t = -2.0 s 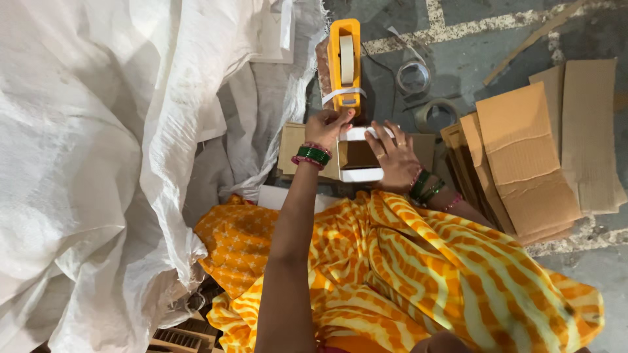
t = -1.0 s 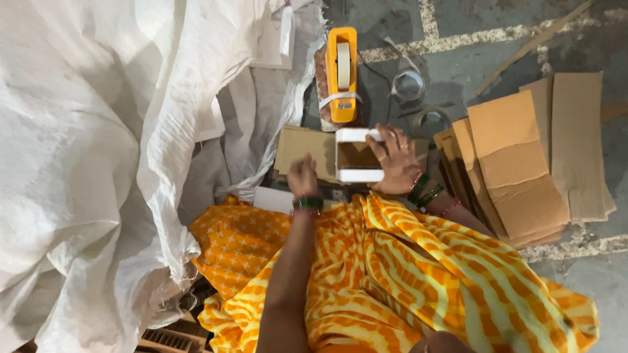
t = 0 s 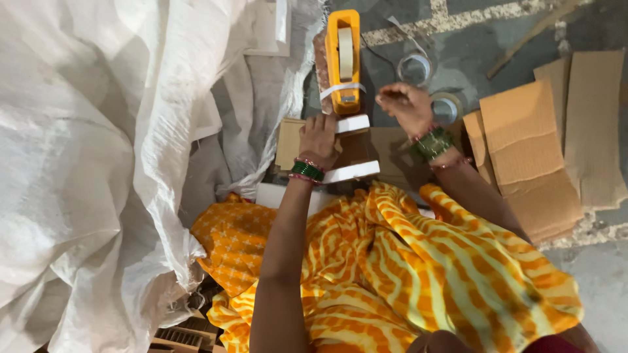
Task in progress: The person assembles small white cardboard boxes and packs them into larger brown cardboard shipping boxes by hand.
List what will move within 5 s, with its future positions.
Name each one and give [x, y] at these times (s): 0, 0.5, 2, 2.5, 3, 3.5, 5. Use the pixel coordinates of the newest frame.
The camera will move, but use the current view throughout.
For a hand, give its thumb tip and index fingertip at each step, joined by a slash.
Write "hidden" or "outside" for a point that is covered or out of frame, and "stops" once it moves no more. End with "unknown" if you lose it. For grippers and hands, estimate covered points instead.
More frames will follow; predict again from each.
white foam U-block with cardboard wrap: [350, 148] [355, 149] [343, 163] [364, 153] [364, 150] [366, 149] [363, 154]
left hand: [334, 144]/[335, 116] [342, 141]/[340, 117] [321, 155]/[333, 132] [349, 137]/[360, 117] [346, 89]/[340, 89] [351, 137]/[352, 141] [351, 117]/[344, 109]
right hand: [381, 100]/[383, 92] [374, 99]/[372, 94] [352, 125]/[353, 122] [399, 115]/[394, 99] [377, 138]/[380, 118] [386, 136]/[382, 117] [380, 142]/[382, 124]

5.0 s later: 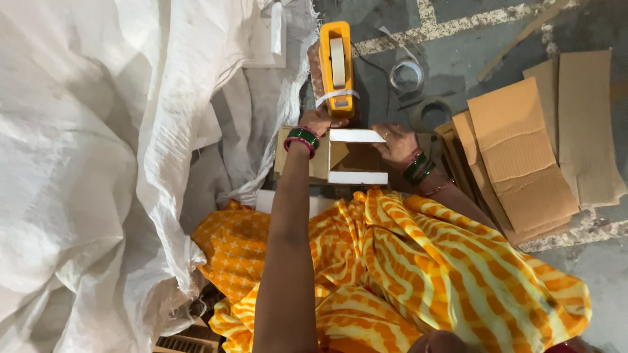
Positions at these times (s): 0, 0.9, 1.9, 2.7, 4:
white foam U-block with cardboard wrap: [357, 156] [342, 139] [353, 144] [341, 141] [350, 157]
left hand: [344, 120]/[337, 113] [334, 168]/[307, 145] [344, 84]/[348, 87] [346, 151]/[341, 147] [342, 110]/[332, 119]
right hand: [373, 144]/[374, 126] [369, 155]/[379, 128] [359, 146]/[370, 109] [355, 148]/[366, 107] [364, 156]/[367, 123]

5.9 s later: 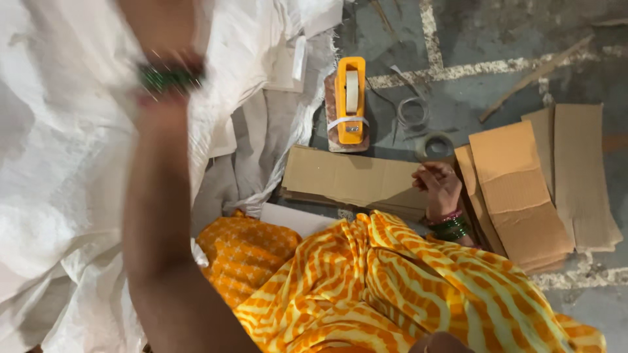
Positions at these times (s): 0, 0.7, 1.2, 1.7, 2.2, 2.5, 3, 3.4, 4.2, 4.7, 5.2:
white foam U-block: hidden hidden hidden [235, 134] [249, 194] [83, 294] [342, 184] [368, 161] [374, 167] [368, 171] [368, 174]
long tan cardboard strip: [357, 178] [357, 178] [357, 178] [357, 178] [357, 178] [357, 178] [357, 178] [357, 178] [358, 170] [346, 169] [344, 175]
left hand: [192, 18]/outside [322, 210]/[317, 191] [298, 175]/[295, 158] [220, 146]/[208, 130] [185, 222]/[175, 202] [128, 293]/[100, 283] [379, 179]/[357, 144] [379, 179]/[348, 145] [355, 174]/[347, 145] [316, 177]/[283, 169] [379, 203]/[348, 176]
right hand: [425, 168]/[427, 167] [485, 204]/[536, 171] [470, 205]/[520, 169] [474, 201]/[524, 171] [479, 199]/[526, 175] [403, 224]/[406, 192] [399, 202]/[429, 174] [402, 202]/[423, 182] [409, 179]/[415, 165] [380, 170]/[405, 143] [380, 176]/[407, 142]

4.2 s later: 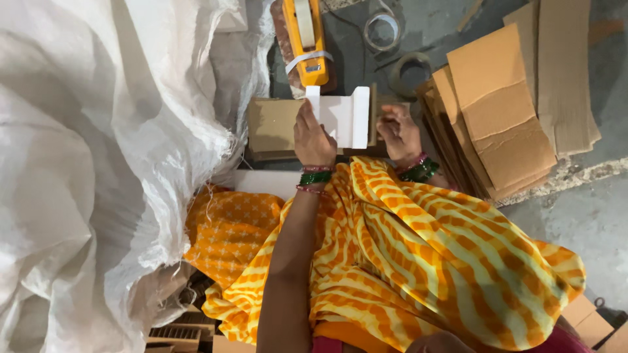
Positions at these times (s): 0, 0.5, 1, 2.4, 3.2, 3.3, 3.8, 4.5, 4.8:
white foam U-block: [339, 119] [334, 123] [333, 127] [325, 155] [321, 136] [322, 135] [330, 133] [331, 129] [334, 127]
creased orange-brown cardboard sheet: [498, 108] [498, 108] [498, 108] [353, 123] [360, 135] [357, 133] [337, 129] stops
long tan cardboard strip: [324, 124] [311, 125] [309, 133] hidden hidden hidden [372, 162] [373, 155] [375, 150]
left hand: [320, 129]/[304, 98] [282, 139]/[245, 137] [349, 158]/[310, 135] [355, 162]/[301, 133] [313, 142]/[306, 135] [313, 142]/[308, 135] [321, 150]/[317, 124] [311, 144]/[314, 121] [309, 143]/[311, 122]
right hand: [379, 124]/[384, 107] [347, 120]/[369, 84] [347, 127]/[371, 83] [343, 164]/[337, 109] [399, 166]/[368, 157] [382, 157]/[362, 154] [356, 150]/[348, 150] [343, 149]/[335, 122] [401, 160]/[400, 116]

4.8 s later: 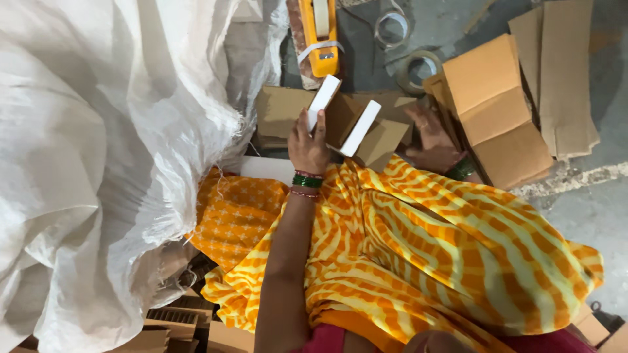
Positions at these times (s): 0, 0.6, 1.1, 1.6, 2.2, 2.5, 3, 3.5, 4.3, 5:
white foam U-block: [342, 117] [337, 120] [339, 121] [343, 121] [351, 125] [344, 124] [345, 123] [336, 123] [324, 114] [323, 111]
creased orange-brown cardboard sheet: [342, 118] [338, 120] [339, 121] [342, 120] [350, 123] [343, 124] [345, 123] [334, 124] [332, 114] [329, 111]
long tan cardboard strip: [380, 141] [364, 137] [368, 133] [371, 137] [376, 149] [370, 149] [369, 149] [358, 145] hidden hidden
left hand: [317, 132]/[321, 110] [332, 132]/[304, 113] [330, 130]/[302, 115] [340, 139]/[305, 116] [347, 140]/[305, 116] [336, 137]/[293, 117] [335, 133]/[297, 115] [330, 134]/[293, 114] [306, 141]/[324, 89] [304, 143]/[318, 85]
right hand: [405, 152]/[406, 109] [357, 144]/[366, 89] [355, 146]/[365, 93] [362, 142]/[364, 103] [367, 107]/[371, 82] [367, 105]/[370, 84] [366, 95]/[372, 79] [389, 107]/[382, 107] [374, 97]/[371, 93] [350, 90]/[348, 89]

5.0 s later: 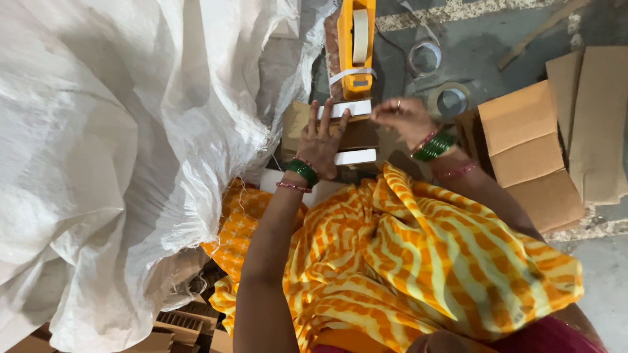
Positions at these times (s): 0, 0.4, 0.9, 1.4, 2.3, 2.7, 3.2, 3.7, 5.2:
white foam U-block: [348, 133] [350, 135] [350, 140] [349, 143] [379, 136] [374, 136] [375, 136] [373, 139] [368, 149]
creased orange-brown cardboard sheet: [355, 134] [355, 136] [356, 141] [356, 142] [380, 137] [373, 136] [379, 136] [373, 139] [366, 149]
left hand: [325, 162]/[347, 108] [327, 164]/[351, 110] [326, 166]/[354, 121] [325, 174]/[352, 125] [356, 168]/[376, 113] [359, 65]/[362, 66] [366, 131]/[367, 131] [356, 131]/[349, 132] [310, 136]/[316, 144]
right hand: [378, 116]/[376, 114] [366, 125]/[363, 122] [370, 125]/[367, 103] [358, 99]/[358, 97] [377, 175]/[388, 103] [375, 174]/[391, 101] [377, 172]/[393, 101] [378, 175]/[386, 107] [372, 181]/[377, 153]

